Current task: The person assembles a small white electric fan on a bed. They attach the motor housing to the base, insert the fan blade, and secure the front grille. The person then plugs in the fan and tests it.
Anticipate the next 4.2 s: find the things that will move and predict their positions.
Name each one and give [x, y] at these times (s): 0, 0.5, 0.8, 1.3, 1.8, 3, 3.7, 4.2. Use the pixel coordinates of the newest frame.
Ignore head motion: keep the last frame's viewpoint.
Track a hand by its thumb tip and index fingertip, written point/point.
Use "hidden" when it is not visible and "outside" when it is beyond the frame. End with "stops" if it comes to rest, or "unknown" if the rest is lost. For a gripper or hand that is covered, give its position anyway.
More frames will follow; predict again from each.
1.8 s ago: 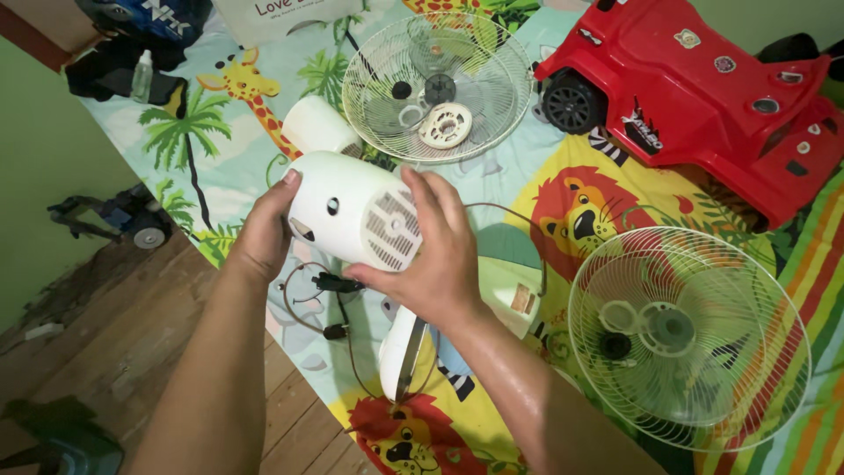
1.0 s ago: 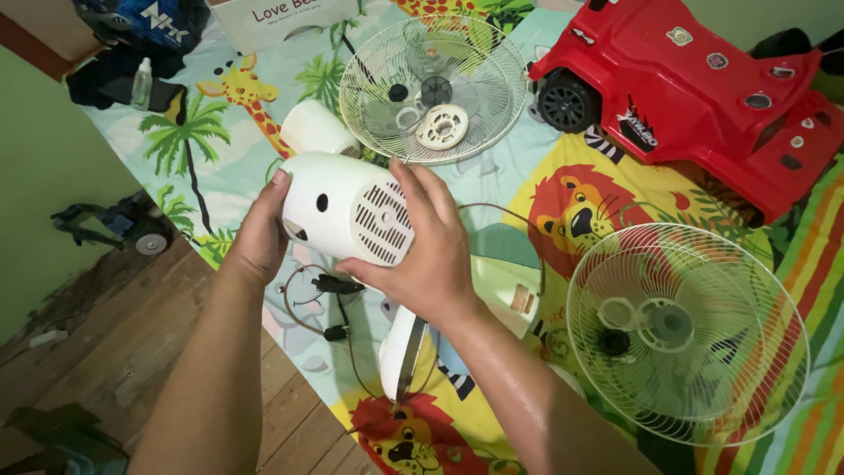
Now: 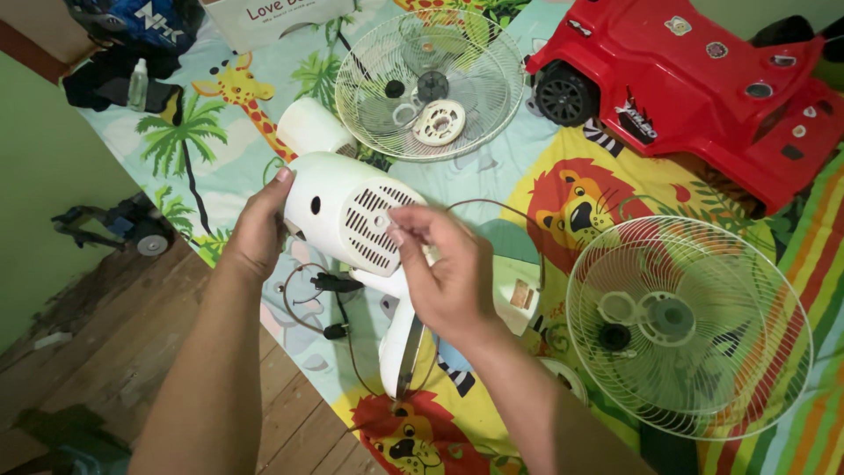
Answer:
white vented motor cover: [350, 214] [346, 213] [344, 209] [351, 210] [355, 210] [366, 208] [366, 210] [418, 191]
white and blue fan stand with motor: [508, 290] [505, 289] [456, 329] [459, 316] [456, 318] [455, 307] [454, 268] [459, 290]
small metal screw: [392, 222] hidden hidden hidden hidden [431, 227] hidden hidden
left hand: [283, 172]/[316, 177] [281, 172]/[312, 174] [275, 169]/[308, 166] [271, 169]/[303, 165] [278, 168]/[309, 168] [278, 167]/[312, 165] [282, 169]/[314, 169] [274, 168]/[305, 168]
right hand: [399, 233]/[401, 210] [388, 229]/[382, 222] [390, 224]/[387, 219] [405, 229]/[404, 224] [412, 228]/[408, 221] [440, 229]/[435, 217] [404, 269]/[444, 207] [472, 243]/[490, 194]

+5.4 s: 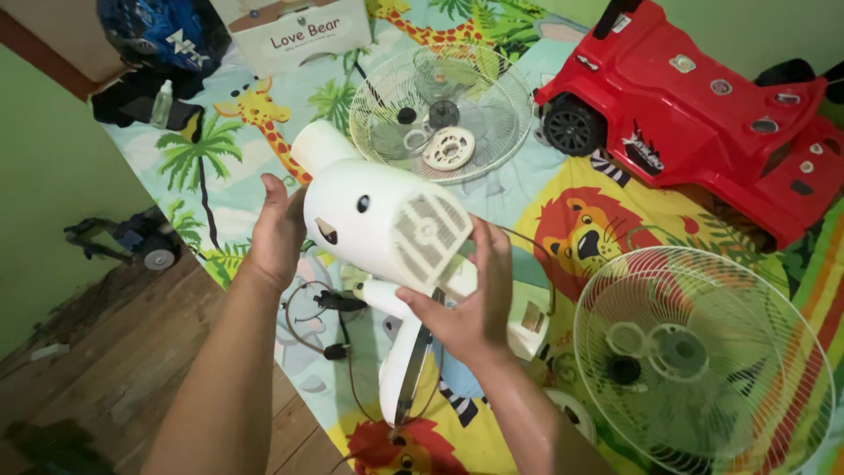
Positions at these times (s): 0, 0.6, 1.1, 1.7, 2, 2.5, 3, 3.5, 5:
white vented motor cover: [385, 222] [360, 214] [357, 209] [368, 213] [366, 214] [363, 216] [358, 217] [358, 215] [372, 215]
white and blue fan stand with motor: [462, 284] [434, 265] [430, 262] [438, 267] [433, 266] [443, 269] [520, 299] [460, 329] [464, 327]
small metal screw: hidden hidden hidden hidden hidden hidden [406, 227] [399, 225] [424, 237]
left hand: [262, 175]/[331, 178] [286, 188]/[315, 176] [282, 180]/[314, 170] [302, 188]/[328, 182] [297, 186]/[326, 180] [293, 189]/[319, 179] [292, 188]/[318, 178] [290, 188]/[318, 179] [309, 188]/[335, 185]
right hand: [404, 292]/[474, 216] [377, 280]/[425, 201] [378, 272]/[425, 200] [392, 277]/[435, 206] [389, 279]/[432, 207] [403, 274]/[442, 205] [412, 238]/[409, 223] [407, 230]/[400, 221] [423, 241]/[434, 228]

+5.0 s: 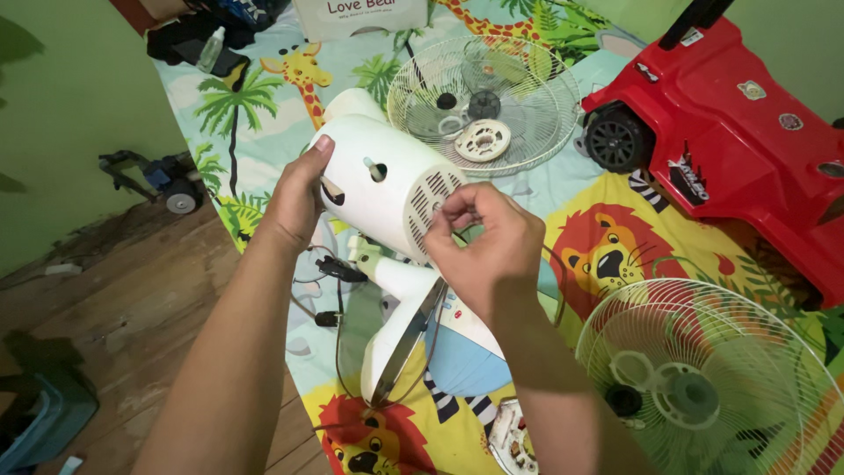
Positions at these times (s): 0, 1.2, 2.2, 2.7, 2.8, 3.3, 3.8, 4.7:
white vented motor cover: [386, 185] [393, 187] [404, 189] [411, 193] [408, 193] [406, 192] [412, 189] [436, 172]
white and blue fan stand with motor: [464, 323] [471, 310] [478, 308] [484, 304] [482, 305] [480, 309] [484, 304] [477, 310]
small metal screw: [438, 211] hidden hidden [463, 207] [460, 208] [467, 206] [475, 204] hidden
left hand: [324, 140]/[353, 146] [313, 137]/[352, 146] [334, 135]/[366, 149] [331, 135]/[366, 150] [331, 135]/[366, 148] [333, 133]/[367, 136] [337, 136]/[366, 143] [304, 112]/[363, 133]
right hand: [437, 216]/[451, 203] [453, 205]/[453, 196] [466, 206]/[463, 200] [471, 210]/[466, 203] [471, 210]/[464, 204] [469, 204]/[462, 200] [501, 199]/[486, 193] [455, 238]/[530, 145]

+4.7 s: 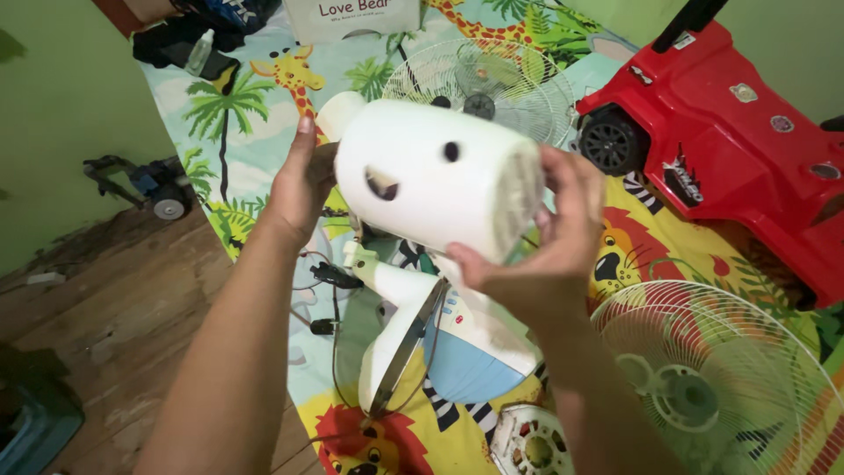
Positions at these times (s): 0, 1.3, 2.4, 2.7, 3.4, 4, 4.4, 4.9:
white vented motor cover: [439, 178] [534, 243] [426, 186] [411, 185] [405, 188] [382, 188] [382, 185] [388, 190]
white and blue fan stand with motor: [477, 317] [477, 323] [467, 326] [462, 317] [472, 291] [465, 266] [448, 257] [452, 263]
left hand: [302, 119]/[361, 139] [411, 177]/[345, 132] [366, 138]/[380, 143] [340, 140]/[356, 127] [356, 142]/[356, 133] [315, 141]/[329, 135] [307, 137]/[331, 129] [313, 142]/[330, 136]
right hand: [458, 245]/[533, 151] [562, 291]/[615, 242] [428, 252]/[517, 170] [417, 254]/[501, 166] [495, 225]/[493, 204] [434, 247]/[480, 200] [389, 256]/[475, 171] [397, 258]/[477, 181]

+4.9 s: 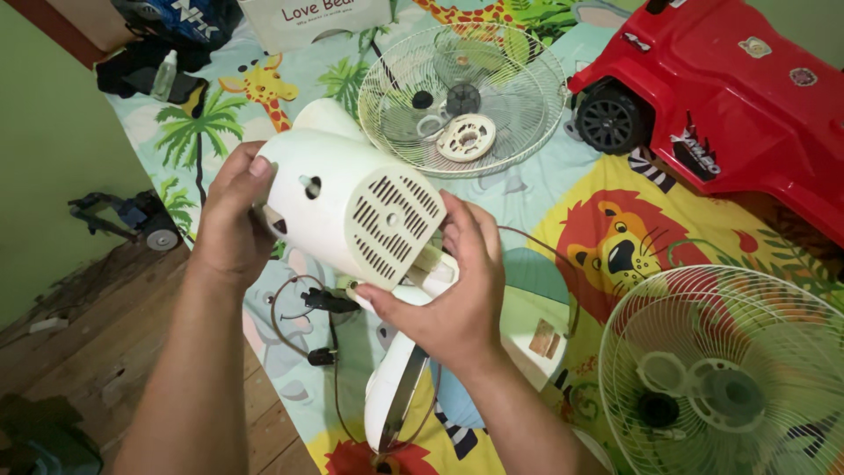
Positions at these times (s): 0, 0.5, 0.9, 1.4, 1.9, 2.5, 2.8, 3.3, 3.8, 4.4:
white and blue fan stand with motor: [435, 277] [428, 273] [433, 275] [431, 274] [431, 275] [448, 280] [443, 361] [457, 359] [454, 347] [455, 344]
small metal screw: hidden hidden hidden hidden hidden hidden [410, 230] [389, 220] [401, 224] hidden
left hand: [260, 163]/[284, 152] [246, 155]/[276, 152] [249, 160]/[283, 146] [246, 162]/[278, 157] [256, 154]/[276, 154] [256, 151]/[281, 147] [255, 150]/[278, 146] [264, 151]/[288, 145] [269, 150]/[292, 144] [271, 146]/[297, 142]
right hand: [365, 285]/[446, 188] [346, 297]/[436, 195] [359, 288]/[440, 187] [353, 297]/[440, 192] [356, 296]/[445, 190] [398, 273]/[460, 202] [416, 243]/[414, 215] [393, 225]/[398, 209] [405, 234]/[411, 220] [420, 229]/[426, 219]

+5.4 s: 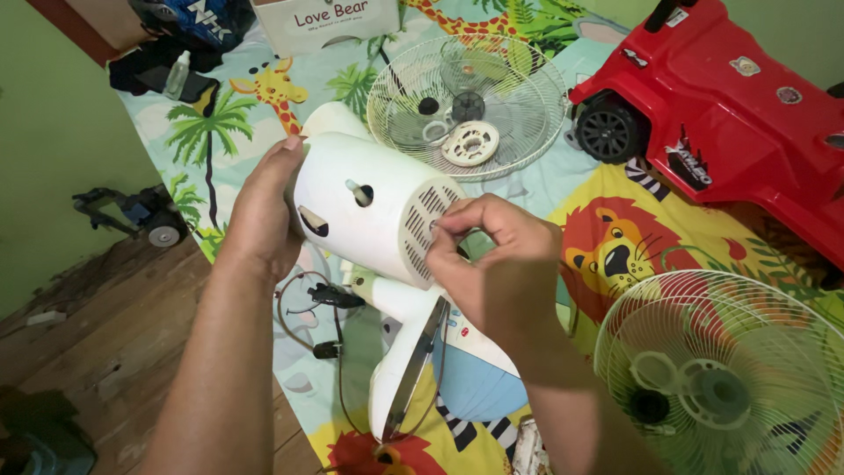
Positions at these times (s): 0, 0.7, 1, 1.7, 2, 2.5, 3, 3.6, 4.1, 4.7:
white vented motor cover: [377, 208] [384, 208] [387, 209] [412, 215] [404, 209] [415, 215] [563, 216] [543, 280] [447, 236] [638, 330]
white and blue fan stand with motor: [464, 336] [467, 338] [473, 343] [484, 328] [485, 320] [480, 342] [482, 314] [479, 347] [466, 347] [487, 310]
small metal screw: [434, 226] [448, 228] [469, 228] [517, 230] hidden hidden hidden hidden hidden hidden
left hand: [292, 140]/[318, 136] [283, 143]/[324, 140] [303, 155]/[328, 138] [325, 159]/[351, 144] [309, 159]/[337, 147] [275, 145]/[350, 147] [317, 171]/[322, 150] [339, 191]/[317, 153] [313, 177]/[339, 154] [405, 265]/[322, 155]
right hand: [436, 229]/[447, 219] [449, 233]/[457, 226] [451, 239]/[457, 234] [533, 224]/[516, 218] [527, 222]/[530, 199] [435, 273]/[521, 150] [624, 260]/[620, 218] [576, 327]/[622, 262] [475, 320]/[582, 208] [667, 376]/[689, 334]

